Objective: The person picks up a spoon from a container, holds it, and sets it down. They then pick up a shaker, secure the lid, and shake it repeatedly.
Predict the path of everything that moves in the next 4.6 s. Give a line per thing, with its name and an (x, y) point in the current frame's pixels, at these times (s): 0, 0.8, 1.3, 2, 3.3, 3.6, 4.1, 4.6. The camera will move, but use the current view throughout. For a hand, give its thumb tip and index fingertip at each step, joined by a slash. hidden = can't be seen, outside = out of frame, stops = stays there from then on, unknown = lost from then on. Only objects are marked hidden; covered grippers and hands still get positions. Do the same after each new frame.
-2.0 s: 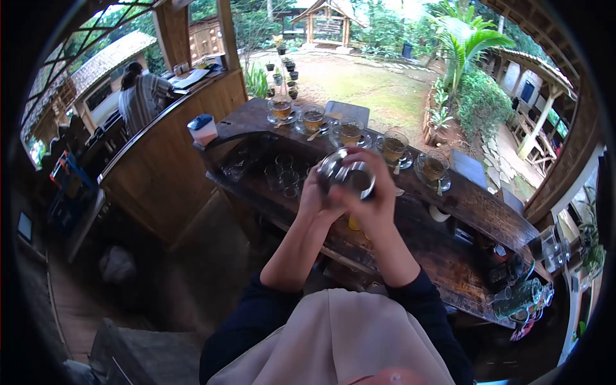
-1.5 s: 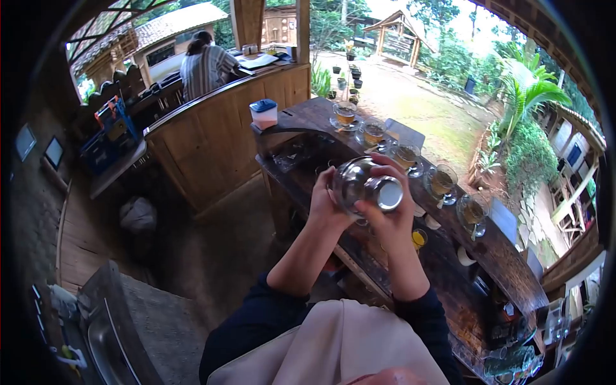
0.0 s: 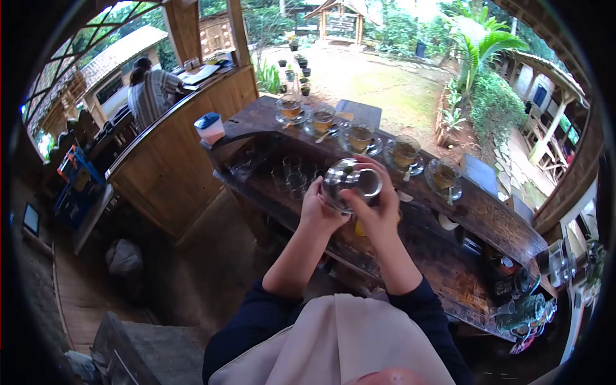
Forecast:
stainless steel cocktail shaker: (350, 184) (417, 259) (432, 260) (468, 175) (502, 201) (496, 236) (473, 221) (464, 221)
left hand: (320, 174)/(343, 172) (387, 185)/(441, 193) (408, 189)/(448, 189) (434, 131)/(460, 143) (484, 130)/(507, 139) (479, 151)/(512, 132) (448, 127)/(475, 105) (432, 115)/(471, 113)
right hand: (342, 210)/(358, 177) (396, 314)/(397, 320) (409, 310)/(425, 324) (458, 204)/(492, 171) (479, 236)/(526, 222) (457, 279)/(465, 336) (440, 292)/(460, 290) (431, 309)/(447, 321)

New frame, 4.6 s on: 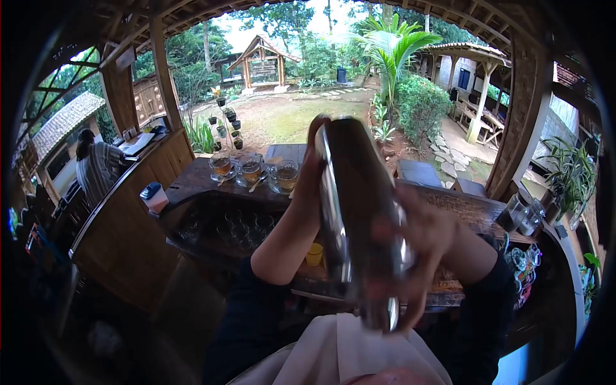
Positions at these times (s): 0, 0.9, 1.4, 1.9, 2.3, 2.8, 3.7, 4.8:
stainless steel cocktail shaker: (361, 217) (342, 235) (351, 221) (349, 209) (348, 226) (354, 232) (387, 212) (522, 217)
left hand: (310, 141)/(349, 125) (289, 163)/(339, 132) (312, 144)/(354, 137) (311, 139)/(352, 134) (310, 153)/(339, 134) (310, 170)/(349, 132) (372, 145)/(408, 152) (520, 135)/(534, 124)
right hand: (372, 302)/(373, 304) (349, 292)/(347, 303) (359, 289)/(355, 310) (364, 292)/(354, 292) (345, 285)/(350, 293) (353, 285)/(349, 283) (385, 273)/(391, 243) (507, 239)/(540, 199)

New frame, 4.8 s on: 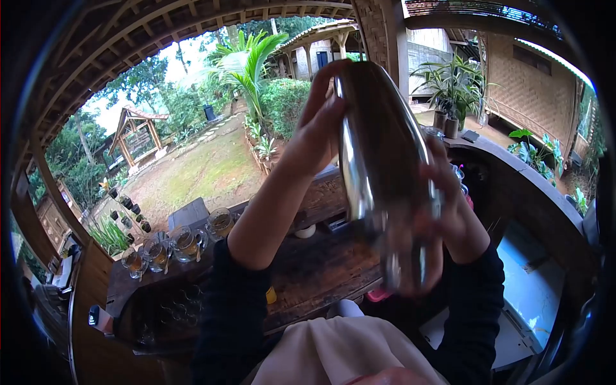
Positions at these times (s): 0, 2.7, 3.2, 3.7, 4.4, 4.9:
stainless steel cocktail shaker: (387, 168) (359, 138) (286, 192) (232, 253) (183, 261) (181, 263)
left hand: (332, 95)/(350, 72) (324, 124)/(340, 111) (258, 159)/(290, 149) (200, 227)/(225, 204) (179, 259)/(192, 245) (173, 271)/(182, 254)
right hand: (390, 194)/(402, 137) (342, 159)/(373, 105) (294, 243)/(280, 196) (225, 292)/(218, 287) (181, 289)/(171, 270) (179, 298)/(167, 277)

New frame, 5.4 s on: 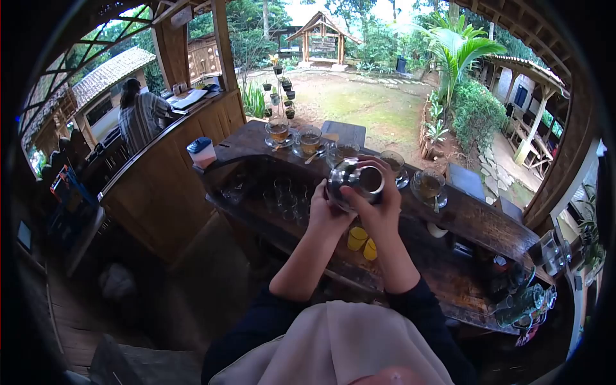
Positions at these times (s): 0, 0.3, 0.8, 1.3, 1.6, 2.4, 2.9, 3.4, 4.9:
stainless steel cocktail shaker: (353, 184) (345, 217) (341, 221) (350, 209) (345, 254) (363, 204) (349, 213) (348, 222) (383, 249)
left hand: (323, 175)/(347, 170) (312, 173)/(349, 167) (314, 176)/(356, 172) (326, 175)/(350, 169) (314, 176)/(361, 166) (332, 181)/(357, 179) (334, 174)/(360, 173) (323, 176)/(360, 176) (349, 169)/(395, 164)
right hand: (342, 207)/(354, 181) (340, 259)/(348, 220) (330, 258)/(333, 238) (348, 225)/(356, 202) (331, 302)/(330, 324) (350, 221)/(368, 190) (340, 236)/(348, 217) (339, 271)/(340, 258) (361, 278)/(366, 307)

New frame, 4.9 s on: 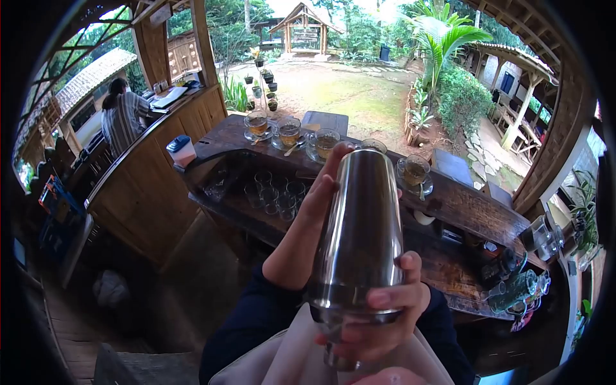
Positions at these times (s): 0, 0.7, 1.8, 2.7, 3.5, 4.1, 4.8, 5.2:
stainless steel cocktail shaker: (359, 245) (350, 188) (356, 226) (330, 208) (340, 224) (328, 208) (368, 237) (455, 185)
left hand: (322, 160)/(372, 153) (327, 173)/(348, 171) (338, 173)/(372, 175) (317, 186)/(337, 178) (317, 178)/(341, 171) (307, 183)/(336, 181) (348, 161)/(397, 164) (422, 147)/(450, 152)
right hand: (335, 278)/(340, 310) (345, 210)/(352, 182) (350, 271)/(347, 259) (320, 229)/(332, 202) (331, 267)/(342, 244) (327, 238)/(333, 215) (337, 285)/(336, 283) (455, 207)/(481, 172)

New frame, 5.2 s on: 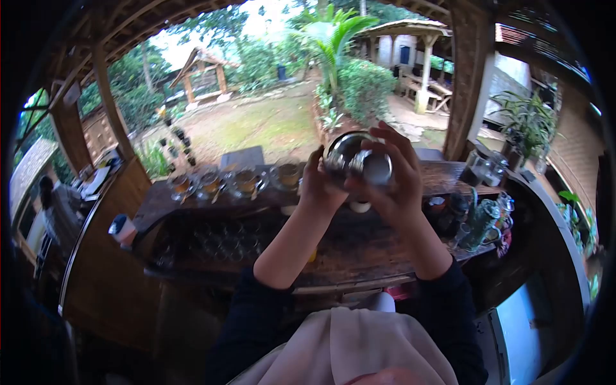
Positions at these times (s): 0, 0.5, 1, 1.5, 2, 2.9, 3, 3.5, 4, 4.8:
stainless steel cocktail shaker: (356, 162) (450, 153) (488, 158) (497, 176) (498, 196) (478, 179) (474, 202) (373, 201) (306, 243) (228, 223)
left hand: (319, 145)/(345, 137) (413, 118)/(446, 118) (456, 106)/(479, 111) (460, 100)/(480, 102) (467, 114)/(477, 107) (454, 114)/(470, 121) (449, 143)/(464, 105) (334, 129)/(367, 126) (248, 187)/(294, 164) (195, 206)/(216, 188)
right hand: (356, 178)/(367, 139) (443, 168)/(472, 130) (484, 157)/(515, 134) (478, 189)/(530, 157) (469, 261)/(539, 244) (461, 211)/(505, 174) (442, 225)/(481, 198) (371, 228)/(378, 201) (316, 301)/(317, 311) (224, 251)/(218, 216)

